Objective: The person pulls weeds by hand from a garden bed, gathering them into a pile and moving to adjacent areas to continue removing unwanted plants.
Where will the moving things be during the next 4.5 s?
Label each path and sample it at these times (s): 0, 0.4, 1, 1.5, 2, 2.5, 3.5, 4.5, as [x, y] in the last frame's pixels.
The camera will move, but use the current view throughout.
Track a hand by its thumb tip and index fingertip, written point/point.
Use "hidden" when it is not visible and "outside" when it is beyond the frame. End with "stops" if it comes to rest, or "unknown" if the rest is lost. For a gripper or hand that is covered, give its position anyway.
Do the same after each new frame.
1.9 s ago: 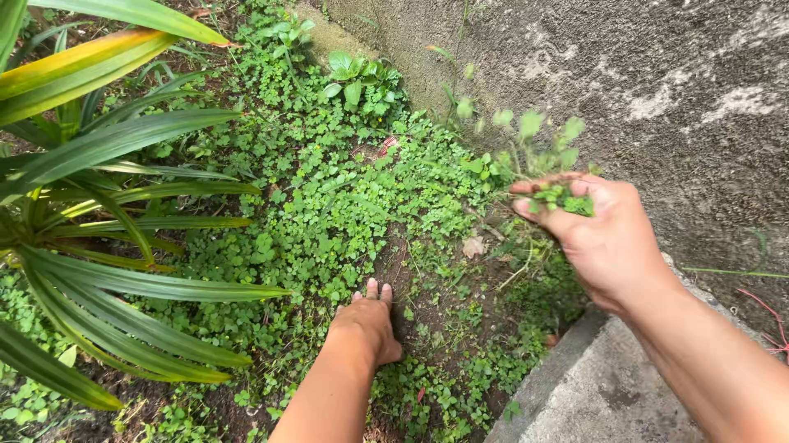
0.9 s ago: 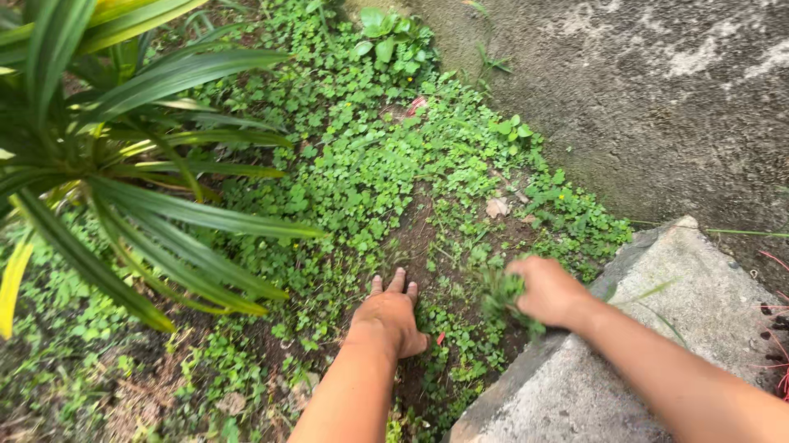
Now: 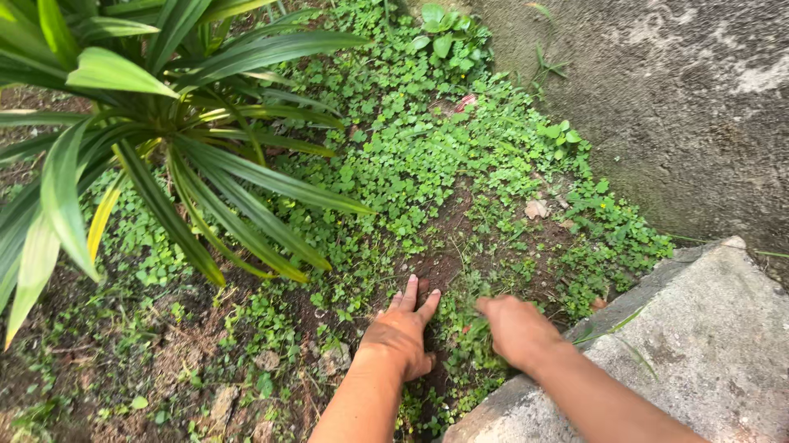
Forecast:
bunch of pulled green weeds: [475, 314] [475, 287] [443, 324] [461, 321] [464, 263] [432, 331] [381, 365] [547, 243]
left hand: [428, 367]/[434, 288] [418, 374]/[416, 293] [404, 373]/[387, 307] [401, 373]/[389, 309] [396, 365]/[387, 315] [380, 355]/[392, 313] [340, 341]/[355, 308] [452, 290]/[456, 252]
right hand: [503, 328]/[478, 304] [477, 310]/[464, 285] [458, 328]/[443, 323] [477, 338]/[473, 331] [451, 280]/[446, 266] [467, 368]/[441, 343] [403, 396]/[380, 363] [563, 263]/[558, 236]

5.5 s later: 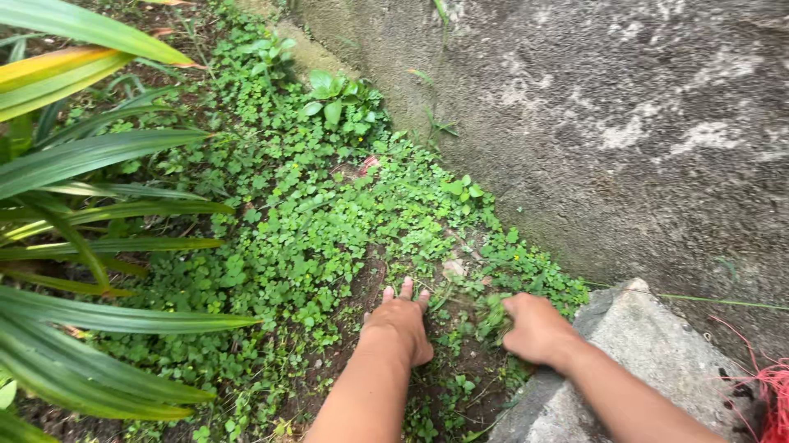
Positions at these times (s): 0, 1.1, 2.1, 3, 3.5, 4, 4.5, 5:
bunch of pulled green weeds: [496, 317] hidden [464, 310] [484, 301] [403, 297] [394, 311] [349, 317] [304, 323]
left hand: [421, 353]/[424, 291] [422, 356]/[430, 278] [394, 339]/[409, 279] [374, 380]/[400, 300] [394, 356]/[398, 315] [364, 394]/[347, 346] [301, 415]/[274, 362] [294, 427]/[280, 373]
right hand: [513, 339]/[503, 322] [511, 306]/[539, 281] [479, 338]/[474, 323] [505, 330]/[501, 323] [416, 310]/[411, 295] [417, 323]/[403, 300] [307, 350]/[289, 275] [335, 326]/[315, 316]

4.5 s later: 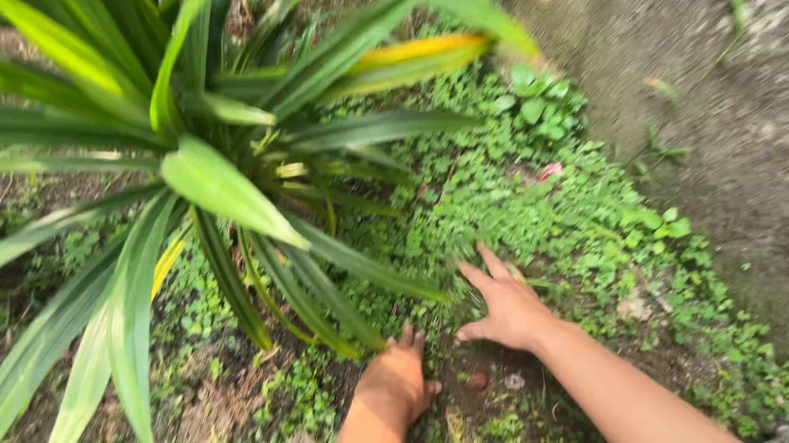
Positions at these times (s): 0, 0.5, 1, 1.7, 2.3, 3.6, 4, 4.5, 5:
bunch of pulled green weeds: [500, 316] [453, 307] [481, 270] hidden hidden [559, 277] [564, 277] [570, 278] [569, 285]
left hand: [436, 392]/[415, 333] [425, 400]/[414, 344] [418, 394]/[412, 339] [423, 395]/[411, 345] [439, 338]/[435, 321] [520, 328]/[500, 252] [520, 330]/[502, 255] [516, 323]/[500, 254] [521, 319]/[507, 253]
right hand: [463, 336]/[458, 258] [485, 320]/[464, 304] [492, 296]/[489, 281] [486, 289]/[476, 266] [517, 290]/[534, 276] [566, 302]/[563, 265] [579, 296]/[567, 279] [561, 307]/[583, 296] [553, 308]/[568, 293]

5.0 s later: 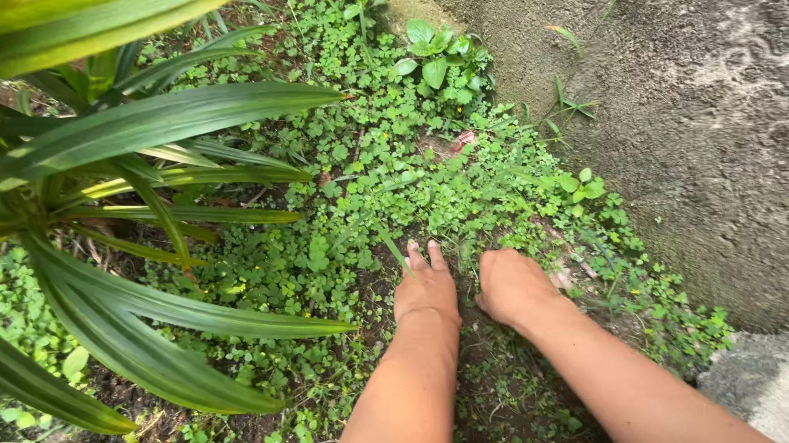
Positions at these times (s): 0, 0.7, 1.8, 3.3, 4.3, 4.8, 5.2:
bunch of pulled green weeds: [495, 274] [495, 286] [523, 252] [491, 252] [477, 339] [500, 293] [474, 306]
left hand: [451, 317]/[428, 244] [453, 328]/[429, 246] [457, 331]/[431, 244] [454, 329]/[430, 243] [430, 295]/[432, 247] [448, 336]/[432, 250] [436, 331]/[427, 258]
right hand: [481, 303]/[496, 283] [501, 307]/[504, 292] [550, 277]/[536, 252] [472, 287]/[506, 270] [483, 376]/[494, 348] [497, 327]/[505, 304] [496, 346]/[492, 331]

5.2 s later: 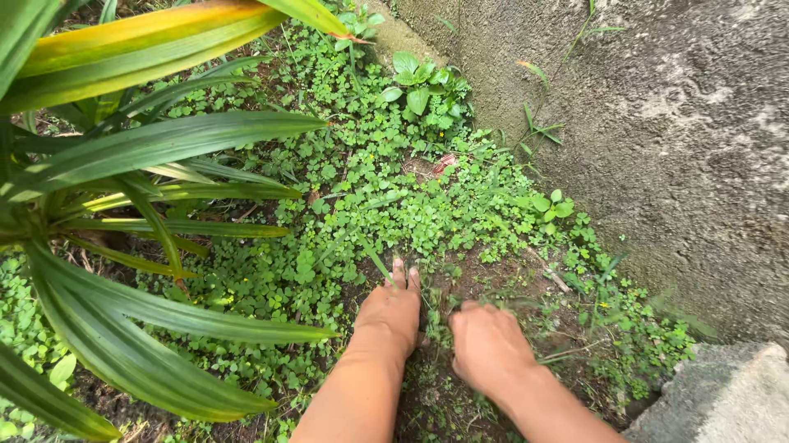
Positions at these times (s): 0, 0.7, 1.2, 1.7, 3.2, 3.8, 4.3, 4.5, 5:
left hand: [418, 339]/[410, 268] [370, 355]/[383, 311] [361, 420]/[316, 383] outside [488, 363]/[458, 330] [621, 250]/[552, 199] [604, 232]/[556, 185] [640, 150]/[593, 136] [628, 38]/[581, 45]
right hand: [474, 352]/[470, 338] [483, 341]/[473, 312] [521, 240]/[470, 197] [507, 402]/[446, 316] [602, 296]/[583, 258] [565, 229]/[553, 202] [658, 188]/[590, 168] [715, 127]/[663, 111] outside

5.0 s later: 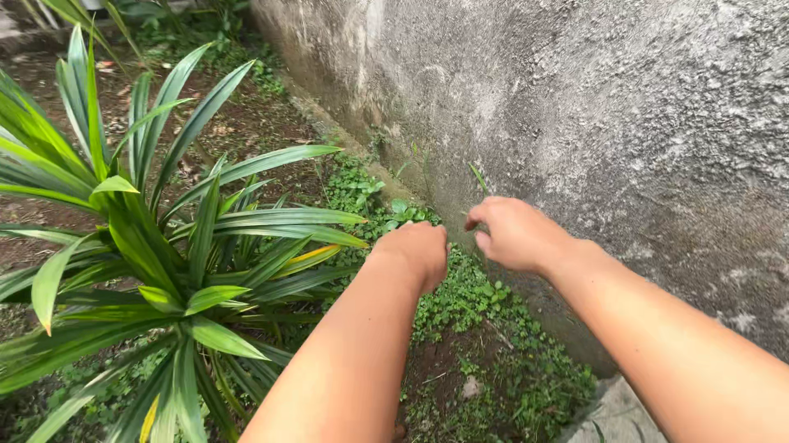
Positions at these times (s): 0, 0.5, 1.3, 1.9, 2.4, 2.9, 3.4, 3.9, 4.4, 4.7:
left hand: [438, 254]/[435, 248] [426, 243]/[427, 228] [399, 259]/[398, 251] [402, 267]/[404, 257] [420, 290]/[416, 278] [405, 313]/[399, 295] [396, 340]/[391, 305] [395, 355]/[389, 311] [391, 350]/[383, 308] [391, 348]/[384, 313]
right hand: [479, 237]/[470, 225] [480, 230]/[469, 221] [447, 248]/[438, 235] [460, 244]/[453, 231] [444, 266]/[437, 248] [428, 313]/[416, 276] [419, 314]/[408, 298] [427, 307]/[428, 305] [404, 319]/[395, 292] [409, 321]/[393, 307]

